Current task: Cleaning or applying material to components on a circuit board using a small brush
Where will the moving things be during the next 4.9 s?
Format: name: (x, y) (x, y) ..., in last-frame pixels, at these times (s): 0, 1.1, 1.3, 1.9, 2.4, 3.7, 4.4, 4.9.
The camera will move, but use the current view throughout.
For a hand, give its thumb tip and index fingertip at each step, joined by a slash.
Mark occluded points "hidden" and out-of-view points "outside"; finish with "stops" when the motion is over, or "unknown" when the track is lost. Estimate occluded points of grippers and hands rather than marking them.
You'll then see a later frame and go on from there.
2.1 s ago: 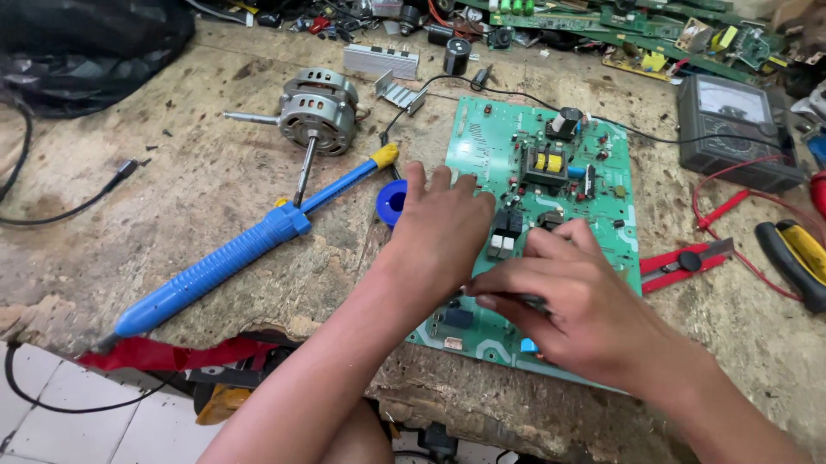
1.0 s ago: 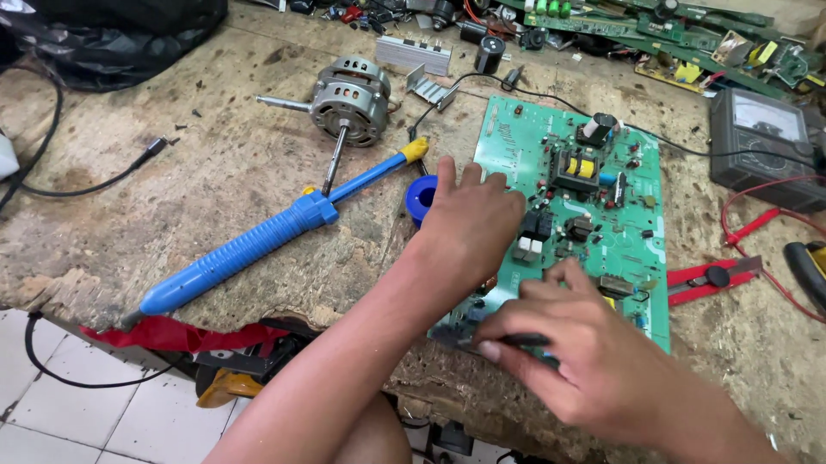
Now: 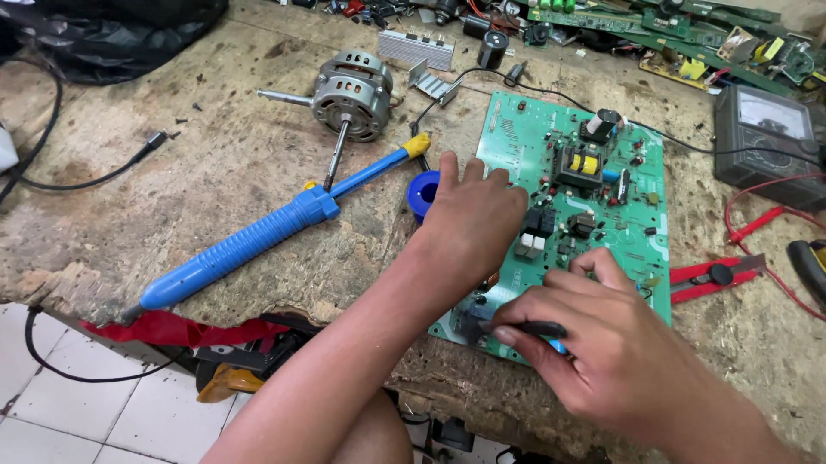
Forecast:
small black brush: (514, 330) (516, 321) (522, 302) (524, 297) (566, 276) (526, 251) (522, 262) (551, 262)
left hand: (484, 257)/(511, 209) (484, 273)/(510, 204) (484, 268)/(510, 206) (478, 287)/(511, 207) (482, 271)/(511, 205) (483, 233)/(487, 226) stops
right hand: (501, 333)/(502, 331) (494, 330)/(489, 323) (500, 302)/(500, 293) (499, 307)/(490, 297) (556, 291)/(549, 280) (512, 267)/(492, 253) (490, 275)/(477, 251) (546, 276)/(525, 262)

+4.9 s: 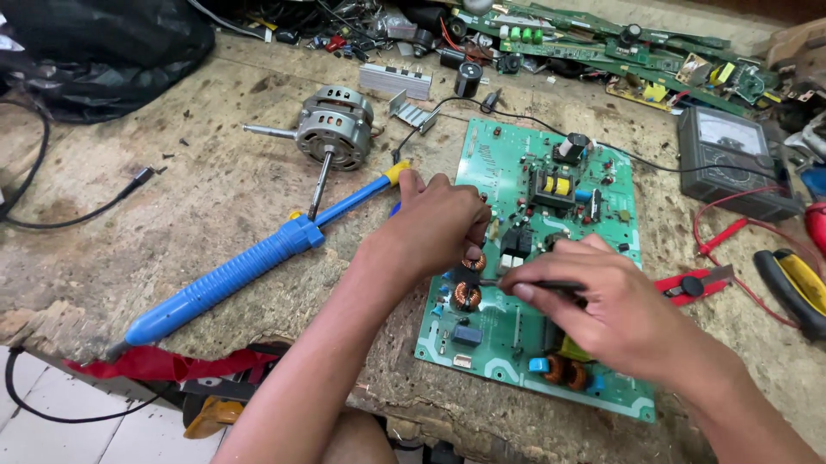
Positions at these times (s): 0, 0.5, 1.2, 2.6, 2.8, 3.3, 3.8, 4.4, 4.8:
small black brush: (524, 284) (542, 264) (554, 251) (524, 203) (507, 210) (504, 209) (527, 192) (527, 202) (518, 198)
left hand: (464, 255)/(466, 251) (466, 253)/(463, 250) (473, 257)/(466, 231) (471, 271)/(455, 204) (468, 272)/(451, 193) (471, 267)/(441, 194) (472, 266)/(444, 205) (473, 268)/(445, 212) (472, 266)/(444, 213)
right hand: (520, 298)/(500, 284) (530, 272)/(523, 251) (550, 263)/(537, 251) (521, 199)/(510, 205) (504, 203)/(488, 212) (506, 198)/(487, 214) (524, 187)/(521, 193) (527, 190)/(511, 207) (523, 195)/(510, 197)

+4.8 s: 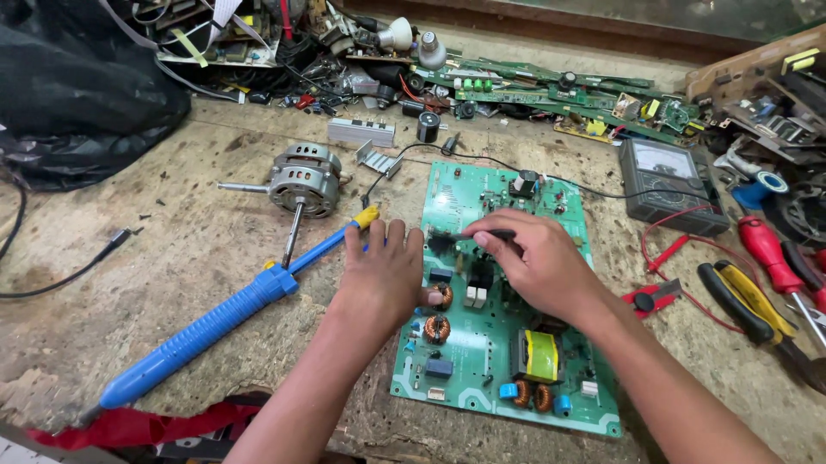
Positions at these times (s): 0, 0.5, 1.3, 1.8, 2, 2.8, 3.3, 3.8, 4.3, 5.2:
small black brush: (470, 236) (457, 235) (490, 219) (516, 235) (501, 242) (491, 237) (478, 207) (462, 160) (449, 164) (500, 229)
left hand: (441, 300)/(411, 252) (443, 299)/(409, 249) (441, 301)/(409, 245) (440, 300)/(410, 251) (442, 300)/(412, 251) (442, 304)/(417, 245) (435, 299)/(423, 253) (427, 290)/(422, 268) (422, 288)/(421, 269) (438, 304)/(415, 257)
right hand: (473, 234)/(463, 235) (452, 233)/(445, 238) (491, 212)/(482, 216) (514, 218)/(505, 231) (491, 231)/(486, 245) (485, 237)/(483, 237) (481, 198)/(473, 208) (462, 153)/(460, 156) (454, 159)/(446, 162) (496, 222)/(488, 239)

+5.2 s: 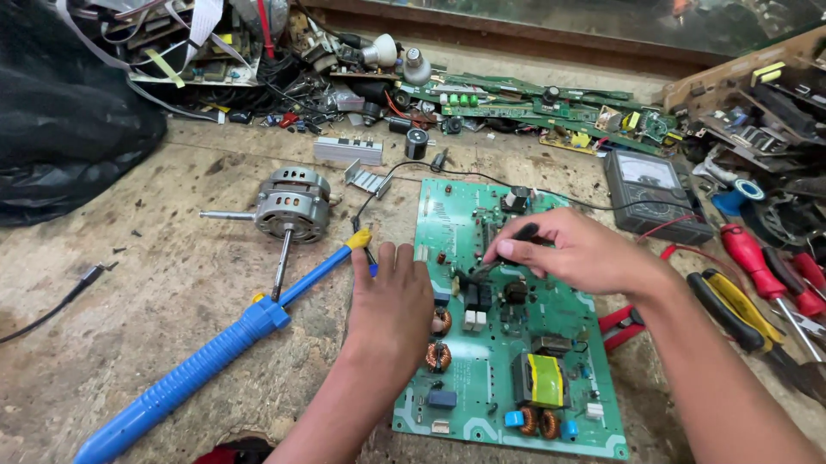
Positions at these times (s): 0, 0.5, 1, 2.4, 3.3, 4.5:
small black brush: (502, 255) (521, 283) (546, 320) (580, 279) (624, 270) (638, 271)
right hand: (498, 249)/(489, 265) (521, 281)/(510, 292) (547, 327)/(527, 320) (576, 275)/(570, 278) (628, 262)/(619, 264) (643, 266)/(636, 276)

